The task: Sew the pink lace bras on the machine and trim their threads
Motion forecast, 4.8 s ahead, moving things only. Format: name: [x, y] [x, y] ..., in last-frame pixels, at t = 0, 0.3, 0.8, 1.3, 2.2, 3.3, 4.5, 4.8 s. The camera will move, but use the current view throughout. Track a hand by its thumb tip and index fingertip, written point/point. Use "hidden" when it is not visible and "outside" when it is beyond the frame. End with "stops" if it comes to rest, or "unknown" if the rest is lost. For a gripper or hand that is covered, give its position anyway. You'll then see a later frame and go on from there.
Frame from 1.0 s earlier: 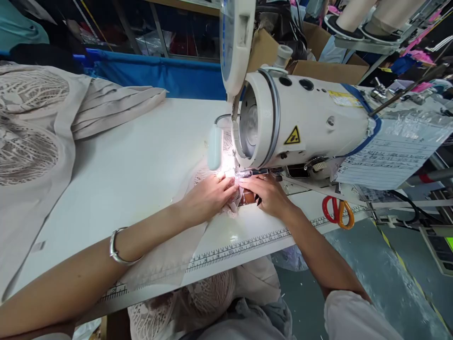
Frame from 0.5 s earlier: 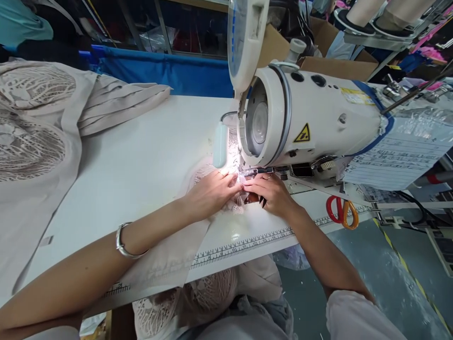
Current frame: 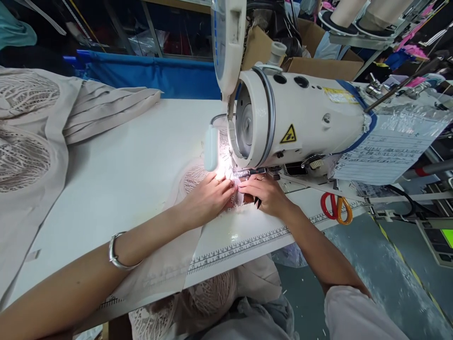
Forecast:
pink lace bra: [207, 183] [205, 179] [205, 173] [203, 169] [193, 144] stops
pink lace bra: [28, 130] [28, 130] [28, 130] [28, 130] [28, 130] [166, 274] [203, 230] [202, 240]
small black thread snips: [257, 202] [257, 201] [258, 201] [257, 198] [257, 200] [254, 297] [233, 228] [223, 240]
left hand: [232, 198]/[236, 189] [234, 197]/[233, 184] [234, 201]/[240, 193] [225, 190]/[236, 185] [128, 144]/[108, 127] unknown
right hand: [244, 192]/[236, 192] [246, 190]/[238, 194] [247, 189]/[244, 195] [249, 190]/[242, 192] [258, 191]/[249, 198] [214, 339]/outside [213, 231]/[234, 243] [205, 248]/[231, 251]

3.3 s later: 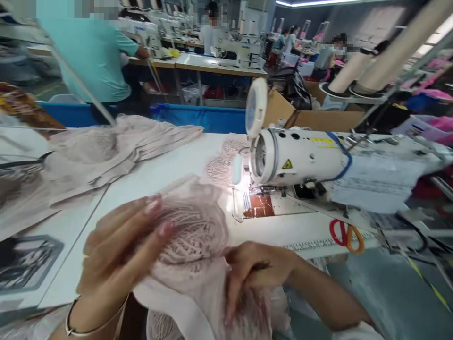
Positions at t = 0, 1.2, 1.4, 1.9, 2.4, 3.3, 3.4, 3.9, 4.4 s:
pink lace bra: [193, 260] [218, 239] [216, 248] [219, 243] [201, 251] [235, 239] [249, 245] [255, 237] [244, 236]
small black thread snips: [259, 266] [247, 232] [238, 240] [244, 232] [214, 255] [257, 244] [272, 242] [263, 220] [257, 205]
right hand: [233, 280]/[234, 312] [231, 230]/[246, 245] [224, 243]/[243, 251] [227, 237]/[242, 246] [206, 263]/[223, 266] [253, 249]/[262, 258] [265, 246]/[275, 254] [298, 189]/[292, 184] [253, 202]/[256, 203]

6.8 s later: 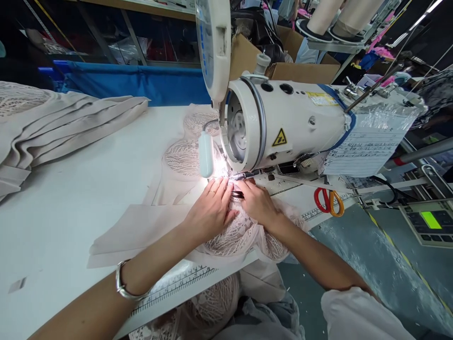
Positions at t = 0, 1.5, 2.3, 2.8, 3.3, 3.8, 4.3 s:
pink lace bra: [234, 232] [229, 219] stops
small black thread snips: [237, 194] [248, 213] [246, 205] stops
left hand: [237, 209]/[233, 185] [235, 214]/[239, 201] stops
right hand: [243, 192]/[233, 186] [241, 207]/[248, 210] [245, 204]/[245, 202] stops

